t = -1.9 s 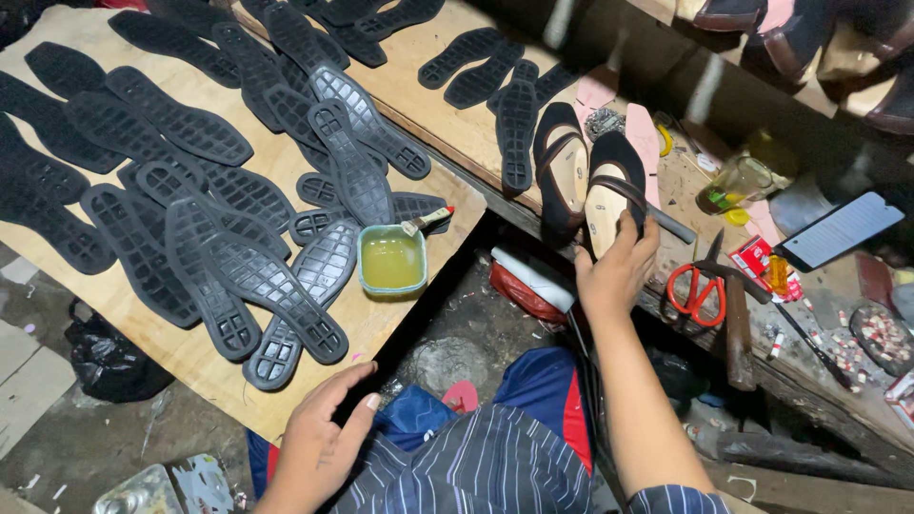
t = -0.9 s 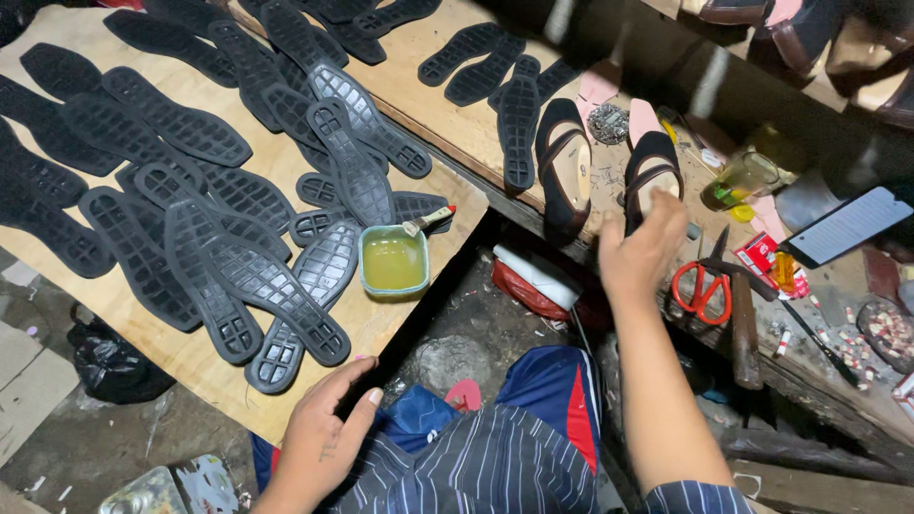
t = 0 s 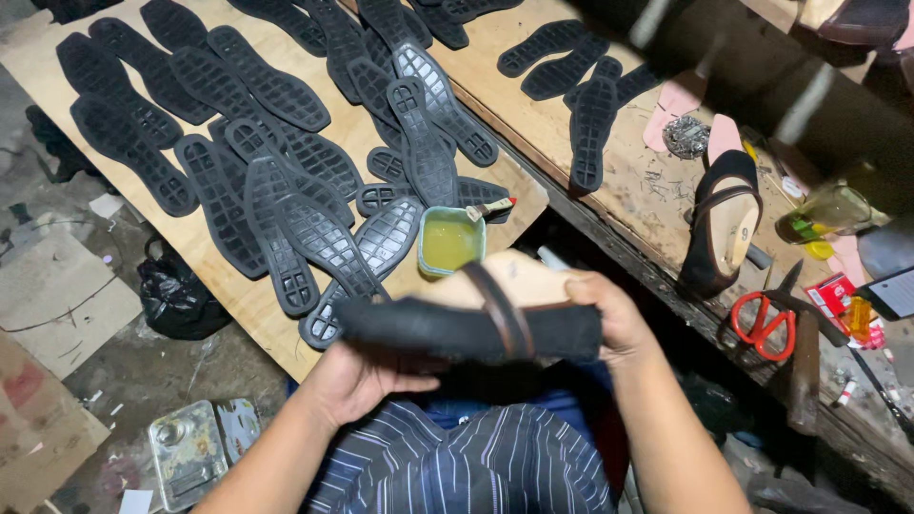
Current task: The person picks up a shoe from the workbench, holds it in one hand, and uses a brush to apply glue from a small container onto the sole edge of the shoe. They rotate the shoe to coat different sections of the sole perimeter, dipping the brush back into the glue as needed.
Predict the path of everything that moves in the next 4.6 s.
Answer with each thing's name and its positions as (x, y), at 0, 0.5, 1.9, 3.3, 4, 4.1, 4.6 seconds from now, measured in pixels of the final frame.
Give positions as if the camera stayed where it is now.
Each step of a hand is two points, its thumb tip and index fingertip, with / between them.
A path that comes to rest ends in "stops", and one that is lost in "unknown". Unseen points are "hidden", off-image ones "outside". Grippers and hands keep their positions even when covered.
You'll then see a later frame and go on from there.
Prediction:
black shoe with brown-edged strap on a last: (474, 314) (394, 341) (379, 309) (420, 298) stops
cream glue brush with red tip: (491, 207) (495, 206) (502, 247) (565, 244) (550, 259) (549, 264) (554, 276)
left hand: (371, 309)/(426, 313) (354, 319)/(412, 319) (358, 303)/(378, 280) (407, 322)/(408, 262) stops
right hand: (574, 285)/(528, 282) (511, 199)/(501, 227) (493, 257)/(494, 246) (549, 246)/(551, 227) (529, 271)/(535, 249) (526, 276)/(531, 253) (536, 291)/(539, 269)

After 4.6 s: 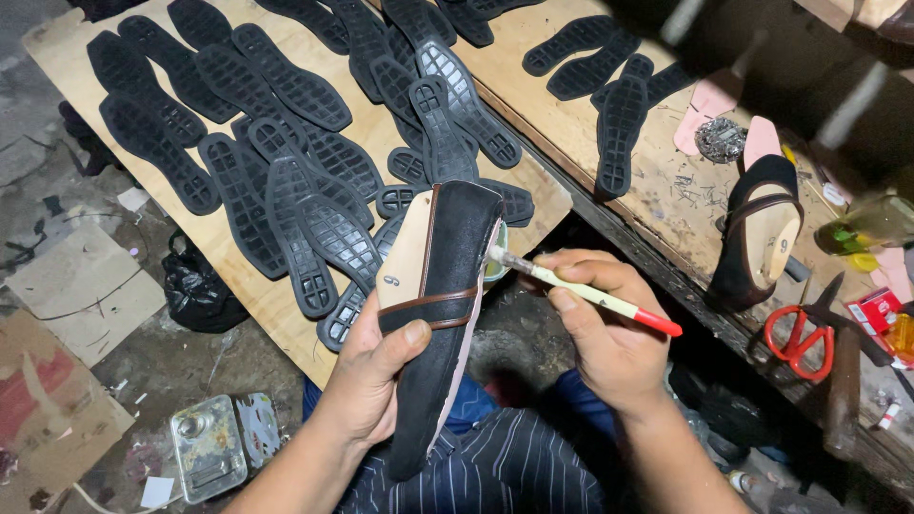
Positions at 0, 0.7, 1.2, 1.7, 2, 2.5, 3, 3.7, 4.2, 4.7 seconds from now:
black shoe with brown-edged strap on a last: (436, 308) (433, 307) (433, 308) (434, 308) (435, 309) (435, 309) (431, 307) (439, 304) (435, 303) (417, 305)
cream glue brush with red tip: (583, 291) (569, 298) (578, 302) (583, 292) (577, 296) (581, 299) (576, 302) (570, 315) (561, 325) (559, 253)
left hand: (421, 327)/(430, 271) (419, 325)/(427, 269) (424, 328)/(428, 271) (426, 327)/(430, 267) (430, 329)/(431, 273) (431, 331)/(427, 272) (428, 330)/(429, 268) (426, 324)/(435, 277) (421, 315)/(431, 277) (398, 307)/(412, 274)
right hand: (560, 302)/(563, 279) (544, 307)/(547, 285) (551, 310)/(555, 290) (557, 297)/(561, 278) (552, 302)/(556, 283) (552, 306)/(554, 288) (549, 310)/(553, 290) (546, 320)/(551, 300) (532, 331)/(535, 309) (539, 264)/(543, 253)

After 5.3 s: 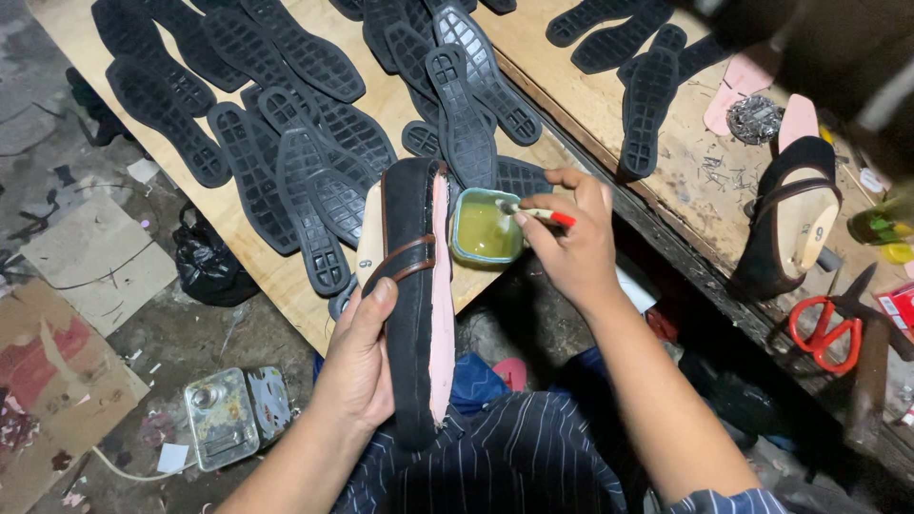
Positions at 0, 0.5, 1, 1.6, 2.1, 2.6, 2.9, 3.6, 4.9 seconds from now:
black shoe with brown-edged strap on a last: (410, 286) (440, 284) (439, 285) (441, 287) (437, 279) (437, 287) (438, 290) (432, 282) (441, 279)
cream glue brush with red tip: (537, 214) (576, 271) (571, 295) (567, 302) (568, 306) (569, 306) (563, 316) (565, 344) (578, 323)
left hand: (386, 281)/(414, 258) (422, 289)/(438, 253) (422, 295)/(433, 253) (427, 288)/(437, 253) (435, 292)/(434, 249) (431, 292)/(437, 255) (427, 289)/(437, 257) (428, 288)/(430, 247) (438, 289)/(436, 247)
right hand: (522, 225)/(527, 211) (555, 278)/(555, 260) (549, 299)/(547, 281) (538, 310)/(541, 288) (536, 311)/(539, 289) (542, 311)/(546, 289) (535, 320)/(537, 299) (533, 344)/(538, 324) (547, 324)/(554, 302)

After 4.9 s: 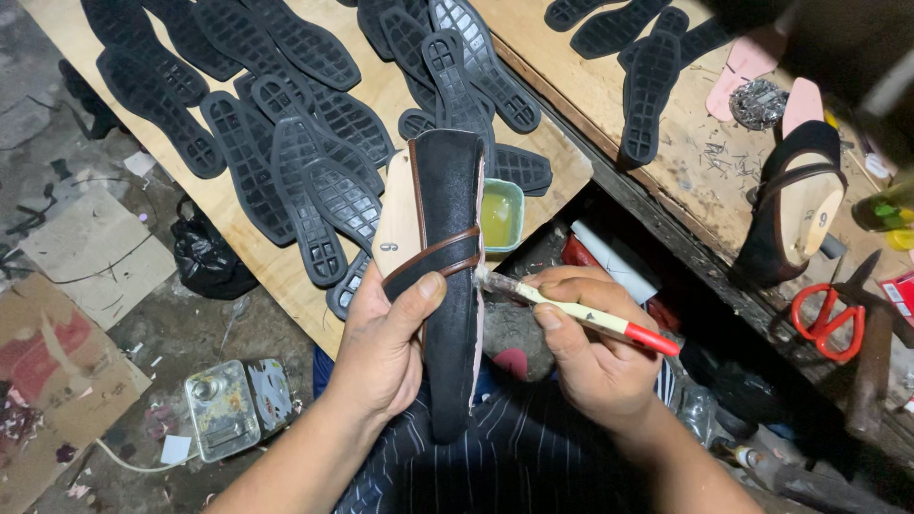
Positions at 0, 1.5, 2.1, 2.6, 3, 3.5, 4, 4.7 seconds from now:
black shoe with brown-edged strap on a last: (438, 268) (405, 275) (395, 262) (431, 256) (439, 264) (431, 263) (437, 264) (429, 260)
cream glue brush with red tip: (577, 311) (519, 208) (545, 246) (568, 282) (575, 267) (577, 316) (581, 291) (573, 319)
left hand: (434, 278)/(433, 237) (363, 256)/(406, 248) (370, 260)/(389, 233) (424, 266)/(422, 226) (423, 281)/(423, 231) (434, 287)/(411, 229) (440, 292)/(414, 230) (430, 275)/(411, 229)
right hand: (545, 313)/(553, 291) (505, 217)/(513, 209) (530, 248)/(535, 250) (559, 280)/(553, 265) (556, 274)/(554, 258) (554, 318)/(555, 299) (561, 295)/(562, 274) (549, 321)/(553, 301)

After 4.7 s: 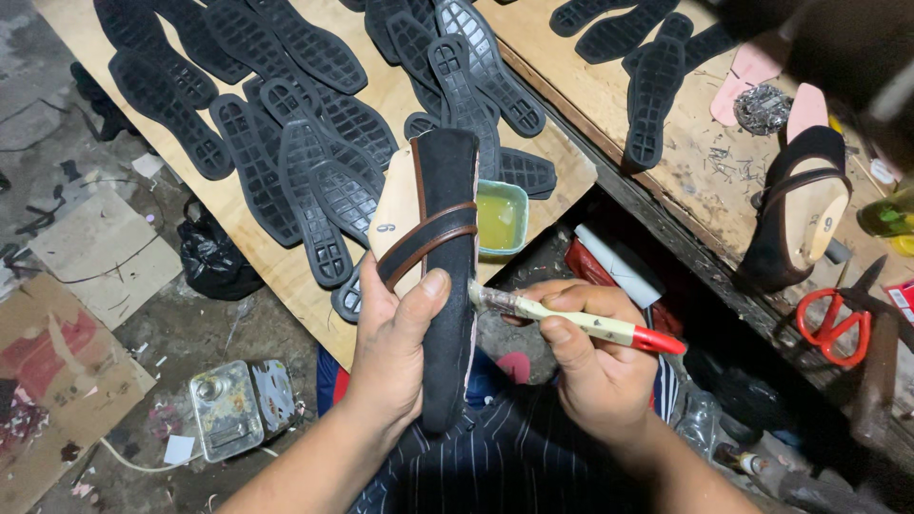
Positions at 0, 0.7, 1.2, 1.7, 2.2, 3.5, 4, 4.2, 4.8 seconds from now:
cream glue brush with red tip: (577, 321) (583, 301) (576, 321) (574, 374) (577, 317) (584, 343) (573, 336) (573, 340) (581, 343)
left hand: (436, 276)/(417, 231) (449, 285)/(427, 227) (438, 280)/(420, 232) (437, 269)/(421, 231) (442, 276)/(422, 225) (441, 254)/(435, 228) (439, 249)/(432, 222) (441, 247)/(431, 223) (437, 243)/(438, 218)
right hand: (553, 323)/(557, 303) (560, 305)/(565, 284) (552, 323)/(558, 302) (543, 379)/(549, 353) (552, 320)/(557, 299) (555, 346)/(567, 322) (546, 337)/(555, 315) (547, 344)/(554, 320) (554, 346)/(563, 324)

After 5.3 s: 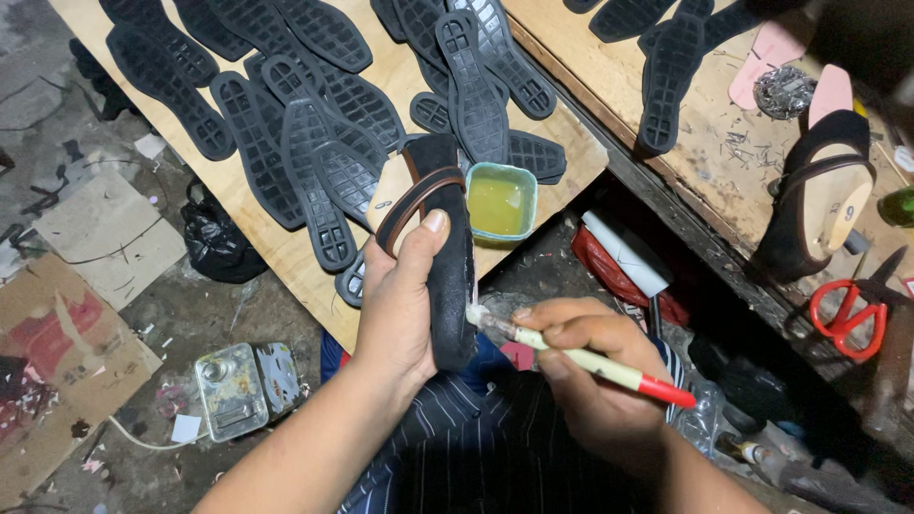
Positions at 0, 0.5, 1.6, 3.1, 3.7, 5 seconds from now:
black shoe with brown-edged strap on a last: (431, 233) (436, 233) (432, 228) (432, 228) (433, 228) (458, 228)
cream glue brush with red tip: (580, 356) (584, 345) (571, 364) (562, 381) (562, 384) (588, 361)
left hand: (435, 218)/(442, 201) (443, 214)/(452, 203) (433, 208)/(445, 194) (435, 211)/(441, 185) (430, 203)/(447, 194) (452, 247)/(450, 203)
right hand: (547, 355)/(558, 336) (551, 346)/(565, 323) (539, 359)/(554, 340) (524, 370)/(541, 360) (528, 366)/(544, 366) (548, 355)/(568, 332)

